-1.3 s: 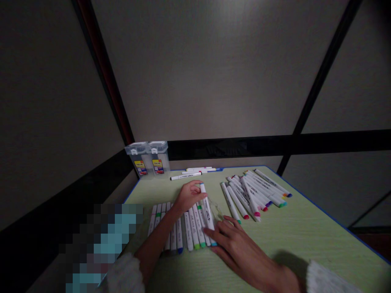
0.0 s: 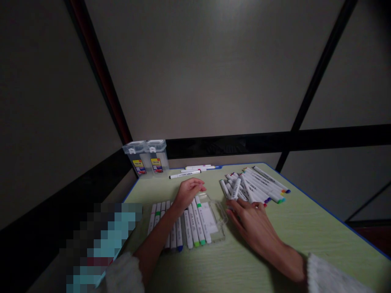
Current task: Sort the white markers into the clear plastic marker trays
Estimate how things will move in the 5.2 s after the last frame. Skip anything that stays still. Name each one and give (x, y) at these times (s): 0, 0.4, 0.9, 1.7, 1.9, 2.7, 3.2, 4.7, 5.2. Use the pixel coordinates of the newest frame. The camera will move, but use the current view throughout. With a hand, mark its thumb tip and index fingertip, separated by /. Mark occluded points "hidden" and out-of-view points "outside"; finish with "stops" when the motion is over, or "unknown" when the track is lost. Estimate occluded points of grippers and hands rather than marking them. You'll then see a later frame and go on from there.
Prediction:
white marker with black ends: (185, 174) (185, 174) (185, 174) (185, 174) (185, 174) (186, 173) (186, 174) (187, 176) (191, 179)
left hand: (203, 186)/(204, 184) (203, 187)/(204, 186) (203, 188)/(205, 186) (198, 185)/(199, 185) (186, 185)/(190, 184) (181, 183)/(180, 177) (181, 184)/(178, 176) (181, 178)/(180, 176) (179, 173)/(175, 173)
right hand: (229, 209)/(229, 210) (230, 209)/(230, 211) (231, 210)/(230, 209) (230, 216)/(226, 219) (224, 227)/(223, 234) (220, 240)/(221, 245) (219, 238)/(221, 246) stops

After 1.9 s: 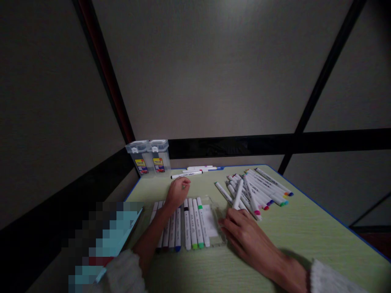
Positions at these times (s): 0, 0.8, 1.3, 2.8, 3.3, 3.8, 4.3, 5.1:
white marker with black ends: (186, 174) (188, 173) (188, 175) (189, 176) (193, 179) (195, 179) (203, 196) (206, 207)
left hand: (188, 185)/(191, 184) (182, 184)/(182, 177) (182, 184)/(180, 176) (183, 178)/(182, 176) (180, 173)/(177, 173) (177, 174)/(177, 174) (191, 176)/(192, 175) (203, 182)/(202, 181)
right hand: (226, 228)/(224, 235) (221, 242)/(222, 246) (221, 240)/(222, 247) (222, 240)/(219, 247) (221, 239)/(220, 248) (224, 239)/(219, 248) (220, 239)/(217, 242) (218, 241)/(209, 234)

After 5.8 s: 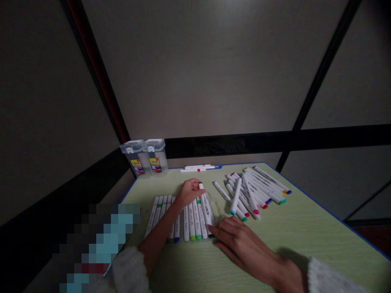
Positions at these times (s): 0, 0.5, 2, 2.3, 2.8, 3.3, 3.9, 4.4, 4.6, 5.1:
left hand: (205, 192)/(203, 184) (204, 194)/(204, 186) (204, 195)/(203, 186) (204, 195)/(203, 187) (205, 195)/(203, 187) (205, 195)/(202, 186) (205, 196)/(202, 187) (208, 194)/(202, 183) (206, 187)/(202, 181) (206, 184)/(202, 180)
right hand: (216, 243)/(205, 231) (217, 242)/(206, 228) (216, 238)/(208, 238) (215, 238)/(209, 237) (216, 238)/(208, 234) (217, 239)/(209, 239) (218, 239)/(206, 231) (217, 239)/(207, 233) (218, 239)/(206, 233) (219, 239)/(204, 230)

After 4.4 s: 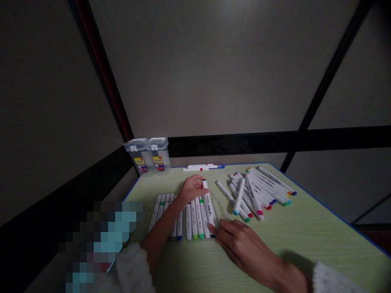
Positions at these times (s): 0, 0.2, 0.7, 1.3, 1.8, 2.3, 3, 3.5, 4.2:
white marker with black ends: (209, 208) (209, 207) (209, 206) (212, 204) (213, 203) (214, 204) (226, 201) (231, 199) (237, 197)
left hand: (211, 193)/(205, 182) (209, 186)/(205, 180) (209, 183)/(205, 179) (212, 182)/(207, 178) (210, 179)/(208, 178) (208, 179)/(210, 178) (208, 181)/(209, 183) stops
right hand: (219, 238)/(209, 232) (221, 239)/(209, 232) (222, 239)/(206, 230) (216, 241)/(208, 233) (217, 237)/(212, 236) (218, 237)/(213, 237) (222, 229)/(220, 232) (226, 223)/(223, 225) (233, 219)/(233, 225)

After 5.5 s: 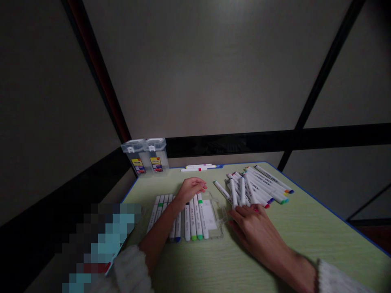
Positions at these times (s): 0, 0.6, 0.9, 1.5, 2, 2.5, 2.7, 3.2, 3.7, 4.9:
white marker with red band: (194, 170) (194, 170) (194, 170) (194, 170) (198, 169) (196, 169) (197, 170) (197, 170) (197, 172) (188, 190)
white marker with yellow ends: (204, 167) (204, 167) (204, 167) (204, 167) (204, 167) (204, 166) (204, 167) (203, 168) (202, 169) (197, 185)
white marker with purple band: (199, 166) (199, 166) (199, 166) (199, 166) (199, 166) (200, 165) (200, 166) (200, 166) (200, 168) (192, 183)
left hand: (205, 184)/(206, 185) (202, 178)/(202, 179) (194, 181)/(198, 179) (200, 179)/(198, 173) (200, 171)/(197, 164) (202, 172)/(197, 166) (202, 172)/(196, 165) (200, 173)/(197, 167) (200, 173)/(197, 168) (190, 190)/(187, 182)
right hand: (234, 219)/(233, 225) (230, 221)/(229, 228) (219, 241)/(216, 241) (216, 240)/(210, 229) (213, 237)/(208, 217) (213, 237)/(207, 215) (213, 238)/(207, 215) (213, 238)/(207, 216) (213, 236)/(207, 218) (215, 260)/(220, 265)

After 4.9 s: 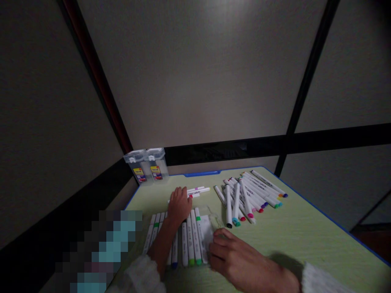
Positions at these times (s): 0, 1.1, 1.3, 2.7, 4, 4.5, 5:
white marker with red band: (186, 197) (188, 199) (188, 200) (208, 195) (215, 210) (216, 215) (208, 220)
left hand: (190, 197)/(187, 189) (178, 203)/(180, 202) (178, 203)/(180, 203) (205, 206)/(208, 206) (215, 216)/(219, 222) (220, 223)/(221, 231) (223, 230)/(216, 227)
right hand: (211, 264)/(216, 269) (213, 268)/(218, 273) (213, 268)/(219, 274) (218, 244)/(211, 238) (219, 240)/(210, 212) (220, 246)/(211, 215) (218, 248)/(207, 220)

